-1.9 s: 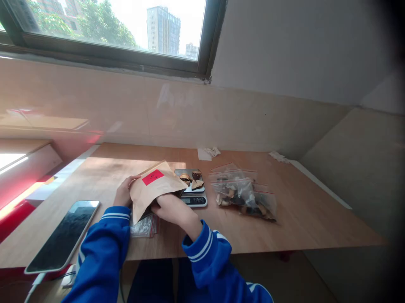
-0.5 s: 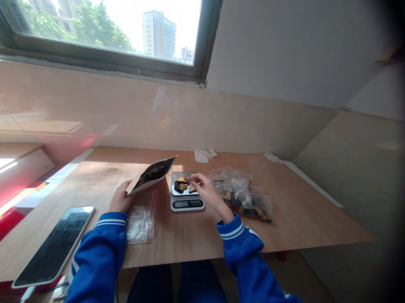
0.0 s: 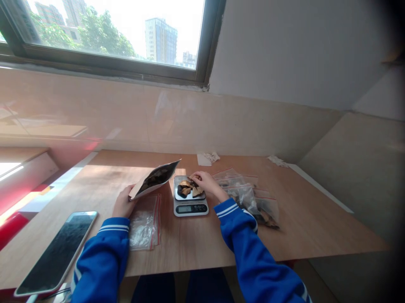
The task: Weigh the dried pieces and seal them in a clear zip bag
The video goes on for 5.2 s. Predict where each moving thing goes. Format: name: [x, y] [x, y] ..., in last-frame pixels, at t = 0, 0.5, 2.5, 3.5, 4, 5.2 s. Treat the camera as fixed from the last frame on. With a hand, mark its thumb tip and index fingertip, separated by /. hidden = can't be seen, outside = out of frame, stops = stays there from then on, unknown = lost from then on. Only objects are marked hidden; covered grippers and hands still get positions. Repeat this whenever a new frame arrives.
kraft paper pouch with red label: [154, 181] [153, 181] [153, 189] [155, 191] [153, 180] [152, 177]
right hand: [192, 177]/[190, 179] [182, 174]/[182, 173] unknown

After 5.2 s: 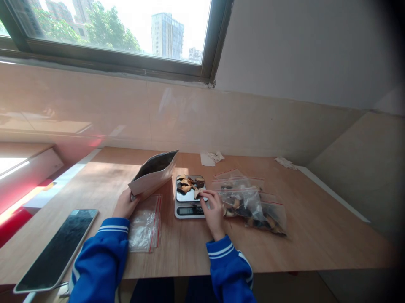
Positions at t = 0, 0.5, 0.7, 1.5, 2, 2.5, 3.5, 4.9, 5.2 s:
left hand: [141, 194]/[139, 187] [142, 193]/[140, 187] [142, 193]/[140, 187] [142, 193]/[140, 188] [142, 195]/[140, 189] [139, 193]/[137, 187] [138, 197]/[140, 187] [152, 214]/[147, 205] [143, 183]/[131, 176]
right hand: [203, 198]/[199, 195] [196, 198]/[193, 194] [194, 200]/[190, 194] [186, 211]/[186, 210] [202, 203]/[200, 201] [208, 202]/[204, 197] [172, 180]/[160, 180] [220, 225]/[211, 226] [219, 225]/[211, 226]

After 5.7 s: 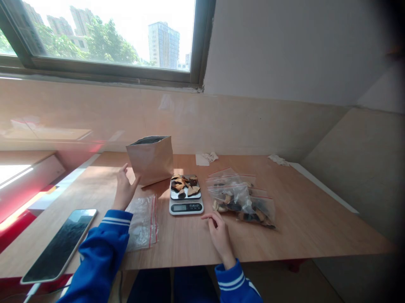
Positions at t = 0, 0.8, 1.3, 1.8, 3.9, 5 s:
clear zip bag with red seal: [142, 224] [143, 221] [144, 221] [151, 217] [155, 198] [153, 199]
left hand: [141, 176]/[131, 166] [151, 220]/[152, 213] [150, 218]/[153, 207] [158, 219]/[162, 208] [145, 201]/[144, 187] [150, 199]/[150, 193]
right hand: [210, 219]/[202, 221] [208, 221]/[200, 223] [195, 219]/[188, 216] [161, 213]/[160, 219] [164, 190]/[160, 190] [170, 189]/[168, 189]

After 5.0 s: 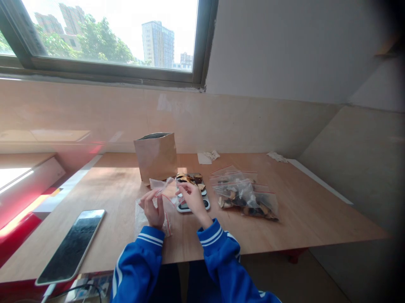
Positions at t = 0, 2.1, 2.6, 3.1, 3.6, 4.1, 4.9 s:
bunch of brown dried pieces: [192, 181] [188, 181] [188, 180] [188, 182] [190, 184] [173, 183] [163, 206]
right hand: [178, 186]/[176, 186] [191, 185]/[188, 184] [192, 179]/[188, 172] [194, 184]/[192, 179] [200, 183]/[195, 181] [178, 183]/[170, 181] [178, 179]/[176, 171]

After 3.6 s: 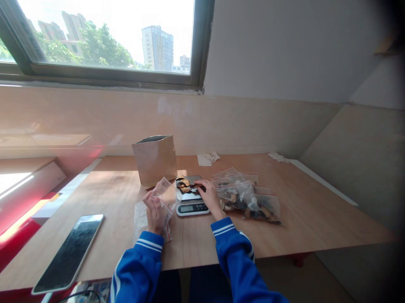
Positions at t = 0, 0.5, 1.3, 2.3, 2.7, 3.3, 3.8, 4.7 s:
clear zip bag with red seal: [161, 200] [161, 201] [162, 202] [160, 202] [158, 204] [160, 203] [159, 204] [151, 205]
bunch of brown dried pieces: [190, 187] [172, 186] [162, 210] [163, 210] [161, 208] [162, 208] [163, 209] [154, 208]
left hand: [156, 198]/[153, 192] [156, 198]/[154, 192] [156, 197]/[154, 191] [153, 196]/[152, 191] [148, 195]/[149, 192] [150, 196]/[150, 192] [149, 196]/[151, 193] [136, 201]/[139, 199]
right hand: [200, 186]/[194, 183] [177, 187]/[168, 185] [177, 182]/[176, 174] [176, 168]/[176, 174] [165, 176]/[158, 178] [184, 193]/[181, 192] [171, 181]/[172, 181] unknown

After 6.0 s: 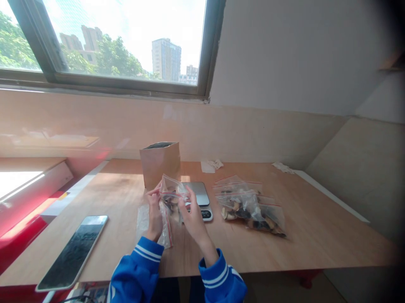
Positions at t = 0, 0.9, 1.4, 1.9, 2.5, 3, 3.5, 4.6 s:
clear zip bag with red seal: [172, 199] [195, 218] [195, 218] [200, 222] [197, 223] stops
bunch of brown dried pieces: [172, 204] [194, 220] [196, 222] [201, 226] [198, 229] stops
left hand: [154, 195]/[160, 192] [176, 208]/[178, 208] [171, 207]/[178, 212] [184, 215]/[185, 213] [178, 212]/[179, 211] [180, 213]/[179, 212] stops
right hand: [181, 199]/[185, 188] [223, 200]/[214, 202] [219, 202]/[213, 203] [224, 209]/[217, 213] [222, 211]/[216, 211] [221, 211]/[217, 210] [224, 212]/[220, 211] [219, 213]/[218, 212]

